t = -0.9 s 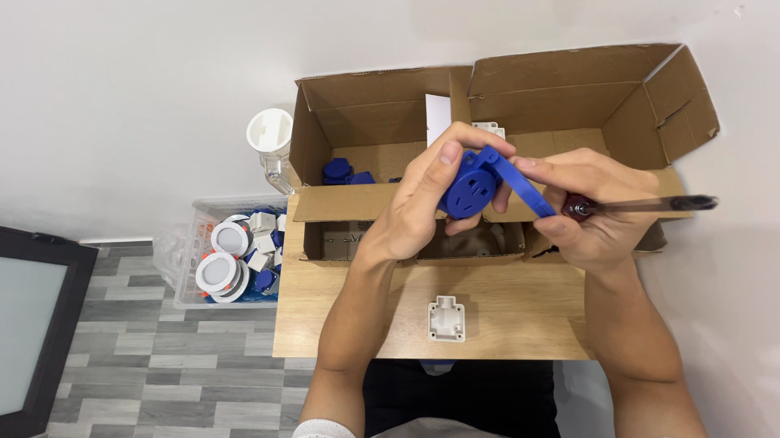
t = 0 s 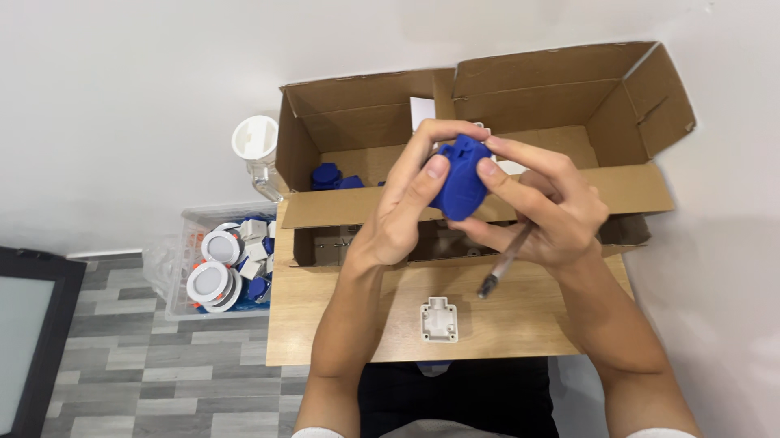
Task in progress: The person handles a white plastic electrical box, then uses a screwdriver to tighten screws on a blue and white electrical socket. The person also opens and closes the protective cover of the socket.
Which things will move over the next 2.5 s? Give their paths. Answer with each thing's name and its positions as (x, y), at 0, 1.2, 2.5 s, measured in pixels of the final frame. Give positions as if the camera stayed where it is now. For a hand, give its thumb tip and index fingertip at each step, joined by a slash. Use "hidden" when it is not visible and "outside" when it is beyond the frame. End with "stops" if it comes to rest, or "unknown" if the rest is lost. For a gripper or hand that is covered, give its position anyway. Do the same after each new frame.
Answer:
blue electrical socket with hinged cover: (461, 178) (453, 137) (372, 139)
orange-handled screwdriver: (517, 243) (532, 131) (447, 303)
left hand: (440, 159)/(481, 138) (482, 167)/(462, 96) (389, 157)/(369, 117)
right hand: (454, 209)/(485, 169) (482, 130)/(480, 97) (449, 354)/(422, 308)

